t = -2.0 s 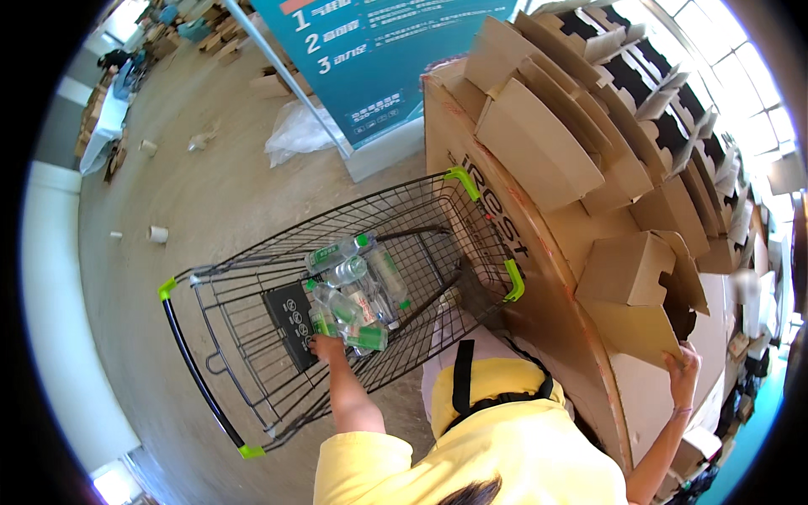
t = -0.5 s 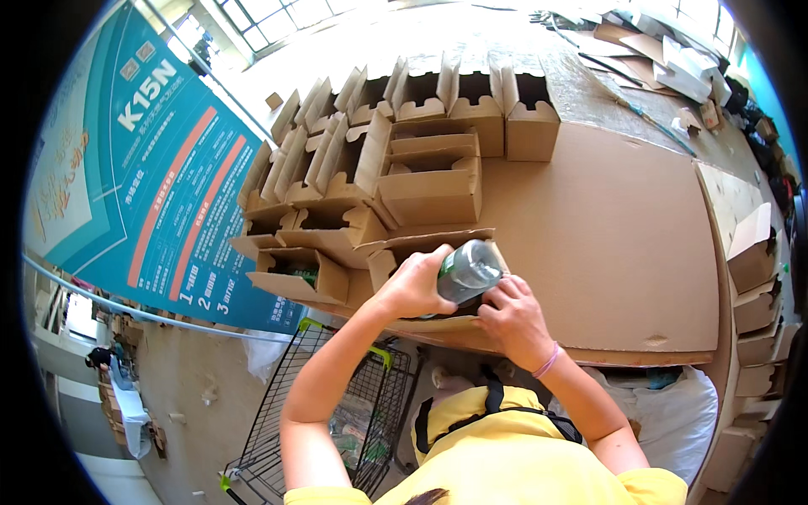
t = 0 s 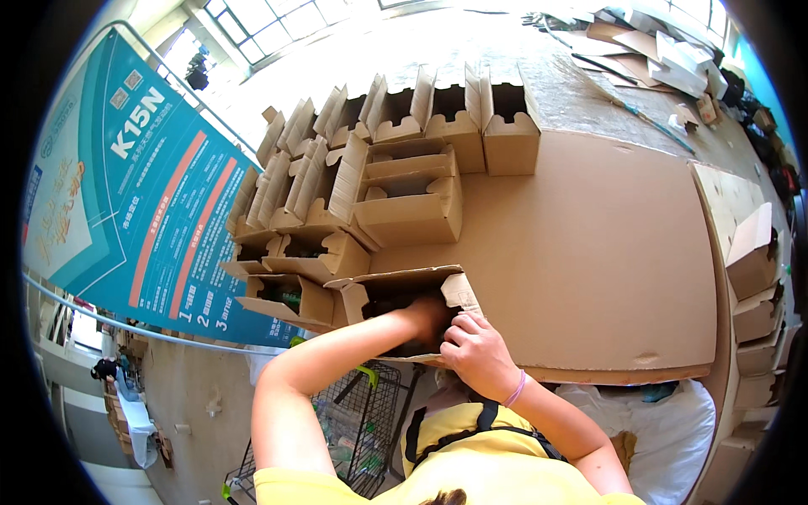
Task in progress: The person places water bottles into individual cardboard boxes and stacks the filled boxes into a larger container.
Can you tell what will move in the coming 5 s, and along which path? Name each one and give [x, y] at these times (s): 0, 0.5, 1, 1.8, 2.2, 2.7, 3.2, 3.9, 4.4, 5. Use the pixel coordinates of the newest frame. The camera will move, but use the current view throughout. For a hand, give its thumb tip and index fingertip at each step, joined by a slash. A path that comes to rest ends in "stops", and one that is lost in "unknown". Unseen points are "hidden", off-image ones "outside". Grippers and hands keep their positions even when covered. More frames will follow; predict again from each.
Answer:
wide brown cardboard box: [407, 313] [398, 300] [407, 303] [417, 303] [408, 272] [408, 251] stops
narrow brown cardboard box: [757, 314] [757, 314] [757, 314] [757, 314] [757, 314] [757, 314] [757, 314] [758, 311] [754, 318] [574, 300]
clear bottle with green label: [424, 298] [410, 298] [397, 298] hidden hidden hidden hidden hidden hidden hidden
left hand: [438, 344]/[449, 326] [437, 320]/[439, 308] [358, 313]/[351, 297] [399, 349]/[397, 286] [387, 310]/[393, 253] [381, 291]/[388, 239] [461, 331]/[469, 287] [505, 377]/[519, 341] [513, 375]/[524, 339] [473, 391]/[475, 367]
right hand: [449, 354]/[453, 350] [451, 345]/[448, 320] [469, 304]/[488, 274] [489, 313]/[491, 314] [472, 288]/[474, 286] [460, 264]/[471, 258] [609, 292]/[610, 285] [752, 316]/[767, 306] [749, 324]/[751, 327] [634, 352]/[632, 343]

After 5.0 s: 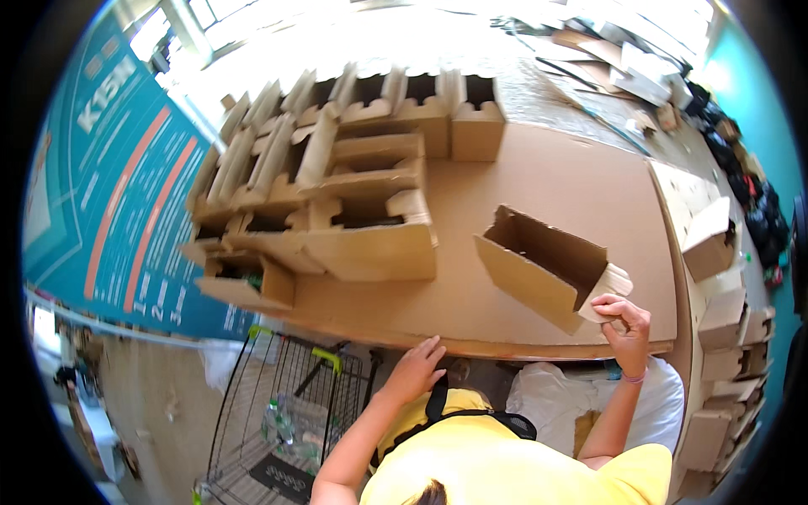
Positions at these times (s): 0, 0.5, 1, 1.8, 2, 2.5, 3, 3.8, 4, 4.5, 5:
narrow brown cardboard box: [545, 268] [521, 278] [520, 267] [503, 277] [519, 274] [486, 287] [491, 296] [502, 291] [502, 295] [498, 284] [496, 287]
clear bottle with green label: hidden hidden [337, 461] [343, 456] [345, 454] [280, 408] [357, 302] [482, 308] [495, 308] hidden hidden
left hand: [441, 372]/[442, 348] [337, 403]/[332, 391] [322, 437]/[318, 436] [364, 459]/[356, 447] [363, 461]/[351, 444] [275, 413]/[257, 401] [313, 343]/[314, 236] [473, 326]/[505, 298] [473, 330]/[506, 305] [476, 318]/[509, 307] [494, 306]/[507, 297]
right hand: [604, 319]/[601, 310] [581, 314]/[580, 287] [593, 288]/[586, 282] [567, 297]/[559, 281] [568, 306]/[567, 295] [533, 318]/[537, 313] [511, 331]/[500, 313] [504, 336]/[507, 330] [505, 335]/[508, 321] [512, 324]/[520, 289] [518, 329]/[531, 310]

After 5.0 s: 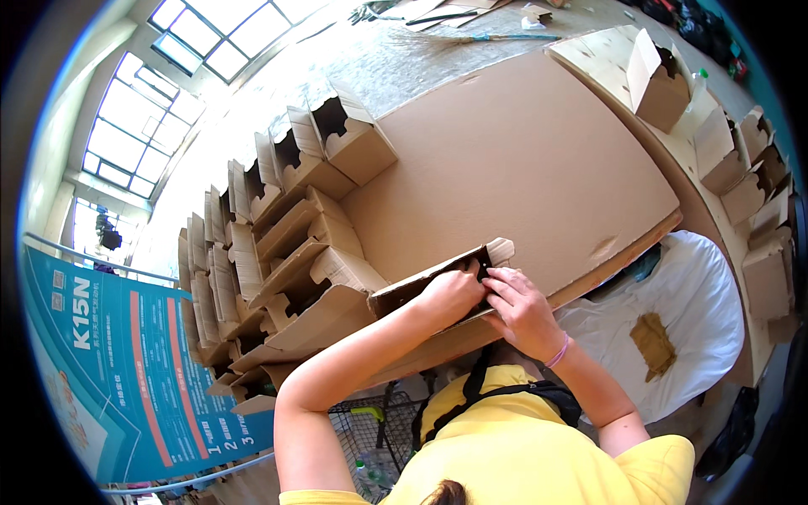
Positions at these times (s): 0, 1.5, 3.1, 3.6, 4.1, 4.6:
narrow brown cardboard box: [436, 297] [418, 313] [426, 312] [429, 301] [394, 222] [364, 186]
left hand: [463, 300]/[472, 284] [404, 341]/[384, 323] [411, 311]/[393, 278] [422, 325]/[427, 293] [442, 273]/[436, 238] [486, 338]/[474, 304]
right hand: [487, 317]/[489, 293] [482, 318]/[486, 283] [474, 281]/[476, 228] [493, 309]/[451, 269] [457, 226]/[422, 189] [420, 178]/[397, 153]

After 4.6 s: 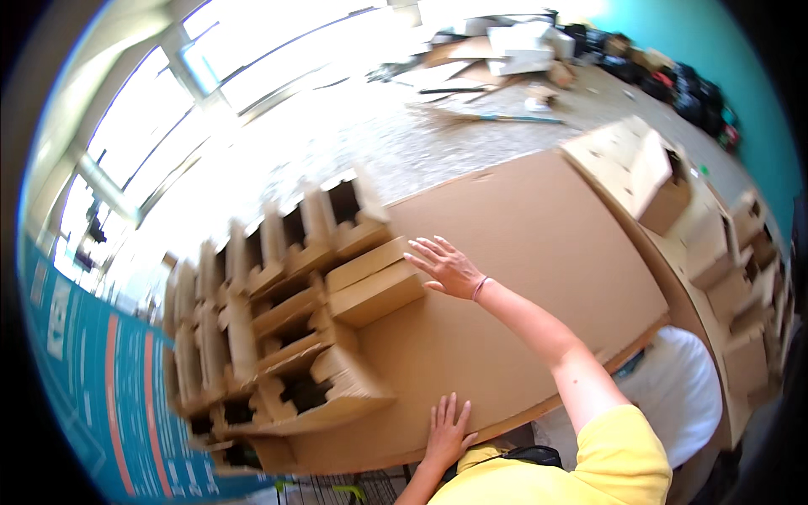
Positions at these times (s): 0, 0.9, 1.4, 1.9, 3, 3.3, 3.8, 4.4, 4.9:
large brown cardboard box: [660, 186] [661, 182] [581, 254] [466, 380] [494, 375] [479, 399] [413, 412] [410, 407] [390, 430]
clear bottle with green label: hidden hidden hidden hidden outside outside outside [417, 412] [400, 427]
right hand: [430, 277]/[412, 250] [657, 186]/[661, 177] [638, 281]/[633, 276] [554, 371]/[547, 375] [571, 385]/[551, 370] [546, 401]/[517, 391] [471, 425]/[479, 408] [459, 440]/[470, 426] [449, 446]/[454, 444]

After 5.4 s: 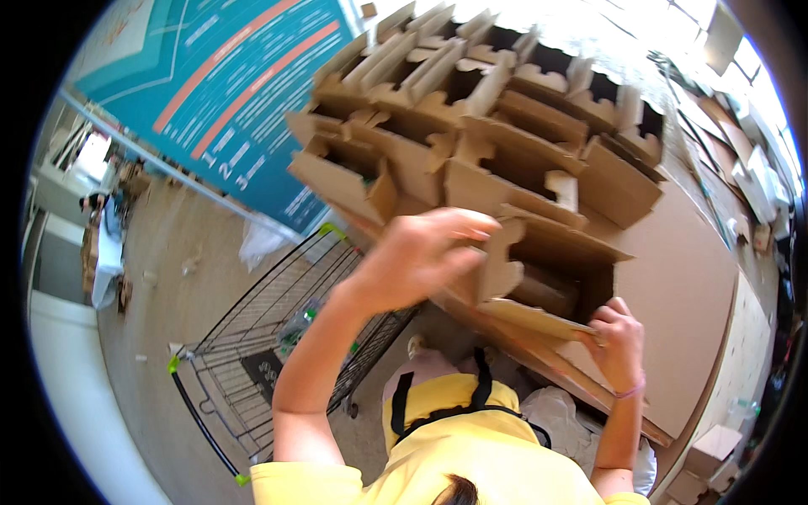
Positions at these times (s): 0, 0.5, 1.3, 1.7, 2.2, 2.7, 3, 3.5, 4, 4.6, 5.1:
large brown cardboard box: [549, 278] [563, 282] [551, 287] [542, 277] [559, 269] [564, 279] [567, 277] [537, 276] [546, 283] [612, 284] [605, 212]
clear bottle with green label: [295, 328] [302, 330] [303, 337] [300, 277] [563, 290] [511, 270] hidden hidden hidden hidden hidden
left hand: [464, 254]/[475, 228] [302, 346]/[293, 334] [315, 343]/[314, 329] [269, 297]/[261, 274] [585, 310]/[590, 283] [556, 321]/[560, 315] [549, 311]/[560, 292] [509, 253]/[509, 207] [480, 312]/[522, 250] [557, 302]/[602, 262] [550, 198]/[587, 174]
right hand: [576, 335]/[591, 338] [599, 339]/[609, 336] [591, 347]/[598, 343] [579, 344]/[591, 339] [578, 342]/[585, 341] [571, 339]/[580, 336] [582, 333]/[608, 299] [591, 301]/[609, 283] [587, 313]/[589, 314] [643, 320]/[636, 311] [645, 256]/[644, 249]

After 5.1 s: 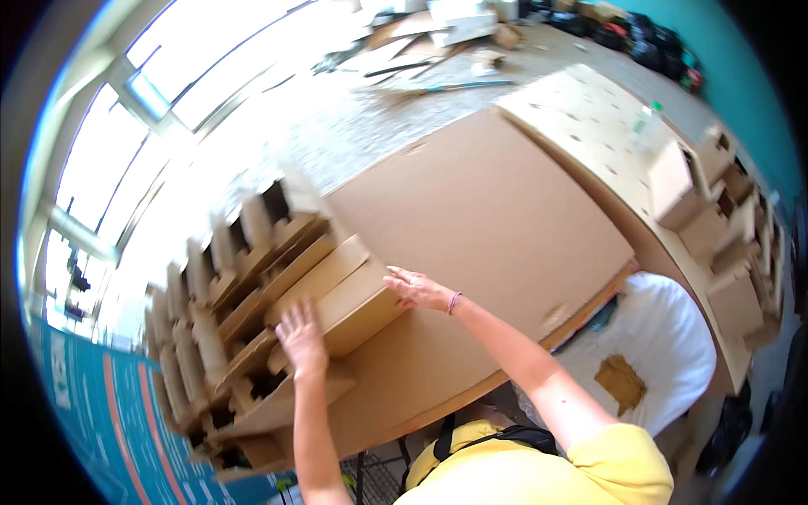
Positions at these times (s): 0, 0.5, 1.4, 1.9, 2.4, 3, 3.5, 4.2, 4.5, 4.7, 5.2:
small brown cardboard box: [677, 186] [665, 184] [533, 288] [380, 415] [382, 398] [375, 405] [364, 427] [353, 429] [351, 428] [349, 428] [362, 424]
clear bottle with green label: outside outside outside outside outside outside outside [383, 412] [378, 417] [346, 439] hidden
left hand: [312, 339]/[303, 296] [318, 356]/[295, 305] [333, 352]/[319, 320] outside outside outside outside/[228, 490] [377, 439]/[367, 413] [371, 433]/[362, 413] [345, 468]/[315, 447] [357, 465]/[316, 425]
right hand: [395, 275]/[403, 255] [668, 186]/[685, 172] [615, 310]/[618, 295] [442, 415]/[432, 413] [444, 404]/[424, 398] [432, 410]/[414, 404] [417, 433]/[411, 430] [405, 435]/[408, 433] [399, 437]/[394, 432] [397, 438]/[375, 423] [393, 409]/[396, 369]

